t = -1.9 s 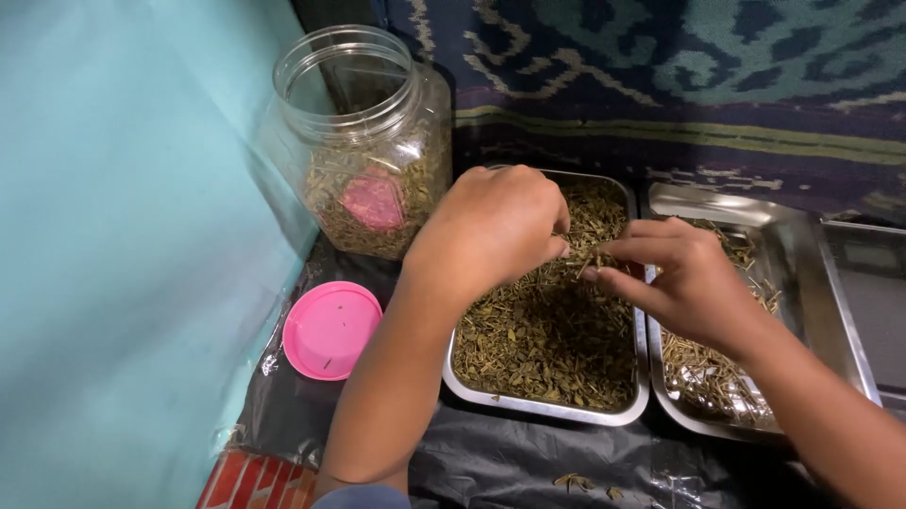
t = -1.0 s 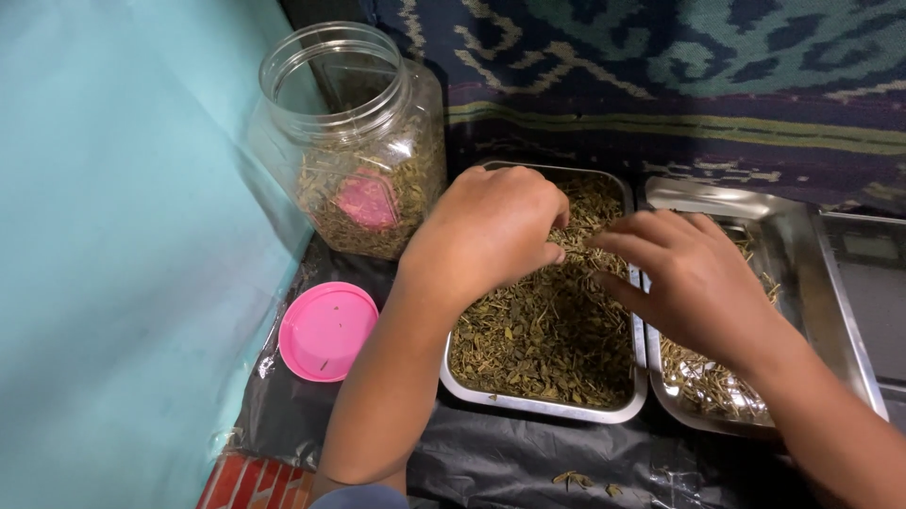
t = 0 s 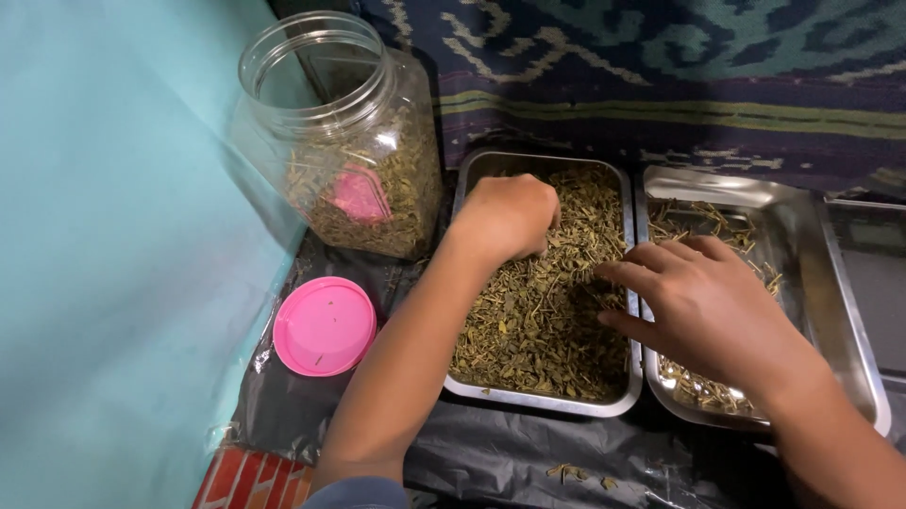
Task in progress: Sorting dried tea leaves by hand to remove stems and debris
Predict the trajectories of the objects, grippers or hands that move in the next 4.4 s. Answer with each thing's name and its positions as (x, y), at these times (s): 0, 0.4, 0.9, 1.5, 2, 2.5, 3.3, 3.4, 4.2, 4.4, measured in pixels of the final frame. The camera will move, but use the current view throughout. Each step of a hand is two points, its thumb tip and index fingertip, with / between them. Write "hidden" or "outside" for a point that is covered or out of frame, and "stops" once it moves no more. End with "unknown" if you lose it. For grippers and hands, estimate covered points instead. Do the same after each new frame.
dried tea sprig with yellow-green leaf: hidden hidden hidden hidden hidden (581, 293) (601, 284) (600, 283) (605, 272) (613, 270)
left hand: (537, 252)/(545, 232) (538, 229)/(532, 248) (493, 84)/(486, 82) (347, 46)/(352, 61) (493, 93)/(477, 81) (573, 234)/(570, 186) (586, 271)/(552, 286) (586, 268)/(554, 283) (590, 264)/(574, 274) (576, 256)/(563, 268)
right hand: (604, 317)/(601, 271) (603, 313)/(600, 270) (600, 310)/(600, 270) (590, 320)/(586, 274) (582, 340)/(580, 301) (582, 296)/(577, 281) (610, 299)/(588, 289) (613, 296)/(588, 288) (618, 286)/(601, 286) (627, 283)/(611, 275)

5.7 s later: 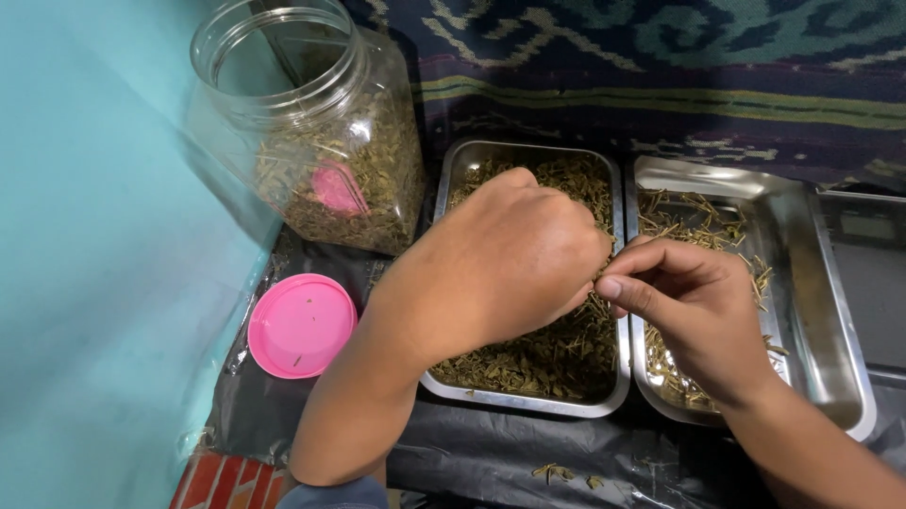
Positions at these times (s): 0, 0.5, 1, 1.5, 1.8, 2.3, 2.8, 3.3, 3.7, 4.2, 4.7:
dried tea sprig with yellow-green leaf: (599, 277) (509, 210) (400, 129) (312, 44) hidden hidden hidden hidden hidden hidden hidden
left hand: (602, 273)/(551, 287) (542, 219)/(536, 232) (386, 148)/(373, 147) (311, 64)/(292, 73) (320, 69)/(310, 74) (481, 132)/(470, 104) (477, 139)/(466, 109) (488, 150)/(477, 116) (499, 160)/(489, 123) (548, 197)/(547, 146) (535, 199)/(534, 146)
right hand: (602, 289)/(603, 287) (569, 315)/(561, 298) (593, 307)/(597, 321) (582, 310)/(591, 326) (578, 316)/(589, 332) (569, 328)/(572, 342) (562, 353)/(551, 343) (540, 371)/(538, 338) (542, 361)/(553, 352) (542, 368)/(554, 353) (547, 345)/(566, 354)

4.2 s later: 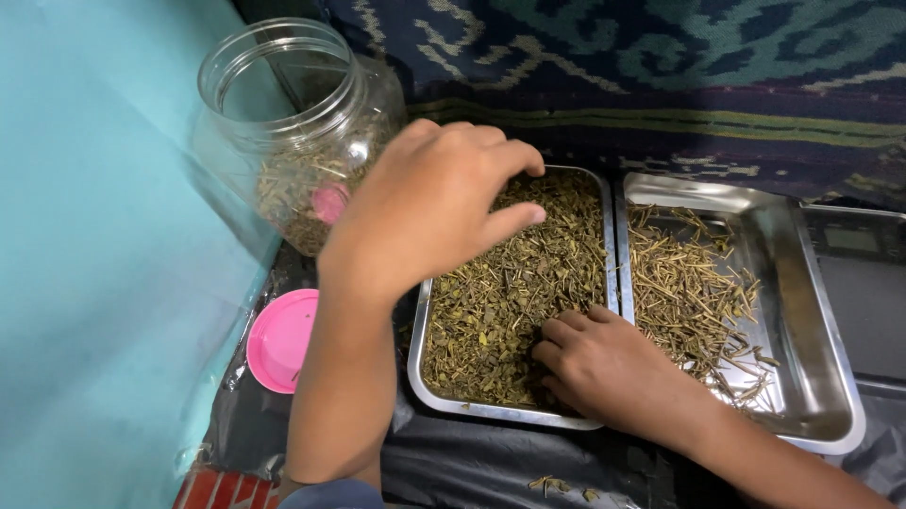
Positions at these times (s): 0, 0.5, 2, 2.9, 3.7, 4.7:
dried tea stem with curled leaf: hidden hidden (619, 286) (615, 269) (635, 275) (623, 283)
left hand: (538, 213)/(536, 165) (526, 216)/(524, 165) (596, 286)/(566, 287) (594, 266)/(567, 260) (614, 279)/(582, 267) (609, 288)/(576, 275)
right hand: (537, 380)/(549, 365) (542, 357)/(560, 365) (640, 286)/(628, 271) (636, 284)/(618, 256) (662, 277)/(642, 258) (617, 303)/(624, 282)

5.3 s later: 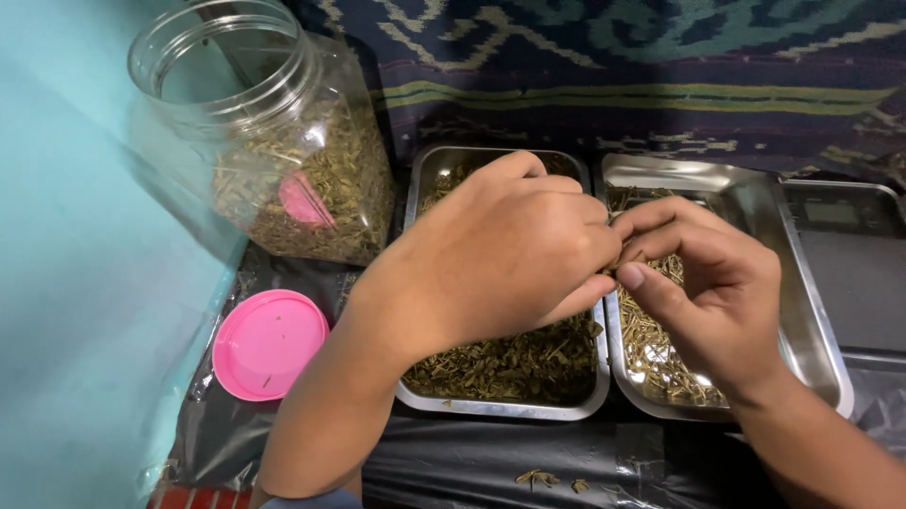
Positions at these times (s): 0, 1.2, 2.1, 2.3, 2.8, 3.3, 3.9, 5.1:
dried tea stem with curled leaf: (617, 266) (716, 245) (786, 250) (780, 257) (729, 263) (709, 245) (707, 241) (643, 268)
left hand: (612, 283)/(579, 258) (588, 280)/(559, 248) (557, 312)/(524, 289) (538, 306)/(518, 297) (498, 261)/(506, 296) (490, 259)/(503, 298) (554, 292)/(529, 289) (486, 262)/(500, 279)
right hand: (618, 266)/(620, 269) (730, 231)/(734, 247) (825, 238)/(803, 249) (810, 243)/(793, 254) (744, 252)/(738, 269) (725, 232)/(727, 251) (718, 228)/(722, 250) (646, 271)/(649, 282)

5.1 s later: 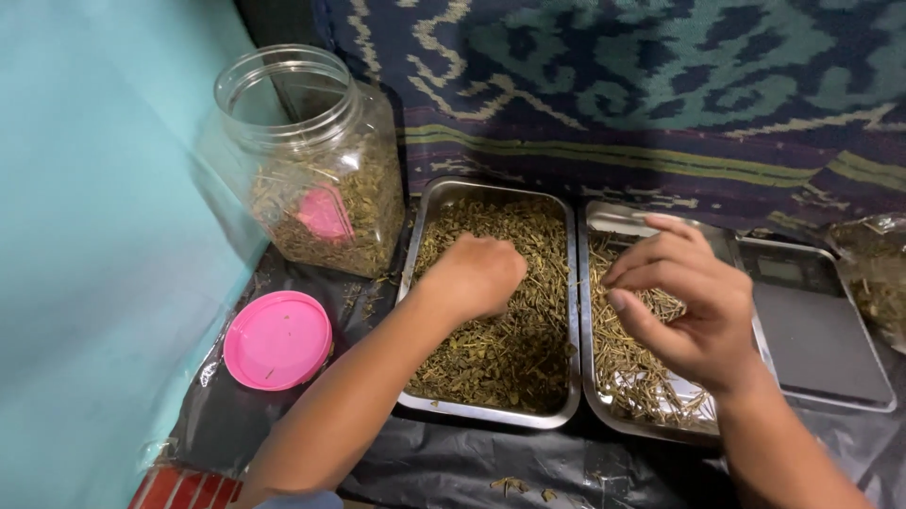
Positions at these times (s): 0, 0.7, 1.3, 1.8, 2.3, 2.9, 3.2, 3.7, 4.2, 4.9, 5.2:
dried tea stem with curled leaf: (607, 291) (616, 293) (619, 294) (627, 293) (631, 292) (630, 294) (631, 293) (631, 293) (630, 291) (647, 308) (633, 301)
left hand: (478, 284)/(490, 300) (484, 277)/(489, 307) (485, 285)/(497, 307) (488, 280)/(495, 313) (504, 280)/(512, 310) (482, 278)/(493, 308) (480, 280)/(489, 310) (513, 314)/(492, 319) (490, 311)/(488, 311) (492, 310)/(489, 313) (487, 290)/(488, 312)
right hand: (609, 294)/(612, 304) (621, 295)/(624, 305) (624, 294)/(628, 305) (632, 290)/(637, 303) (637, 290)/(642, 303) (636, 290)/(641, 303) (637, 288)/(644, 302) (638, 289)/(643, 302) (635, 289)/(644, 304) (661, 301)/(643, 303) (647, 296)/(627, 301)

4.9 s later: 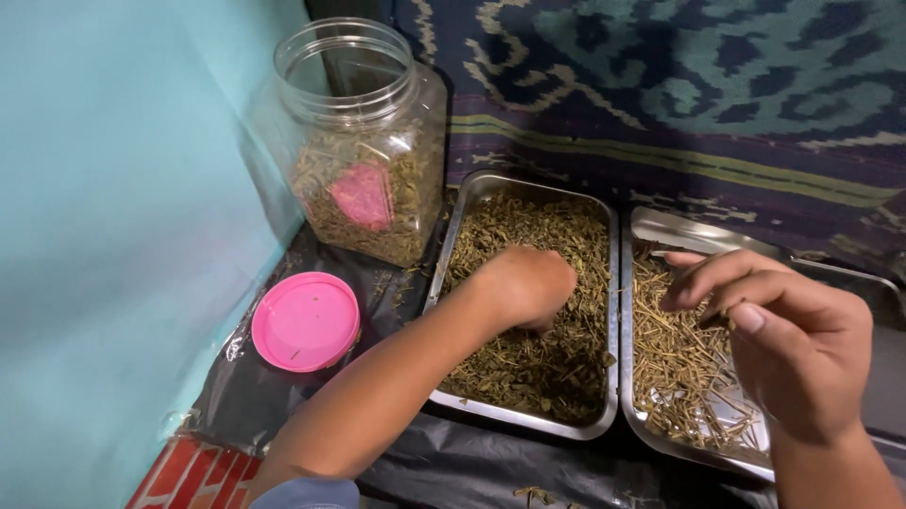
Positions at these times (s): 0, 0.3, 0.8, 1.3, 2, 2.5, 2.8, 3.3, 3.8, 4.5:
dried tea stem with curled leaf: (716, 320) (701, 311) (679, 332) (682, 344) (731, 309) (704, 318) (681, 336) (622, 346) (625, 349) (696, 282)
left hand: (528, 310)/(525, 313) (524, 288)/(524, 311) (518, 281)/(523, 309) (517, 279)/(525, 311) (514, 281)/(525, 306) (544, 305)/(534, 311) (566, 331)/(547, 311) (576, 356)/(576, 340) (574, 352)/(556, 338) (572, 341)/(555, 323)
right hand: (734, 313)/(712, 313) (719, 306)/(693, 310) (691, 332)/(684, 328) (699, 359)/(687, 336) (741, 304)/(696, 327) (717, 319)/(688, 316) (693, 332)/(672, 329) (630, 354)/(635, 338) (639, 353)/(634, 339) (700, 278)/(707, 287)

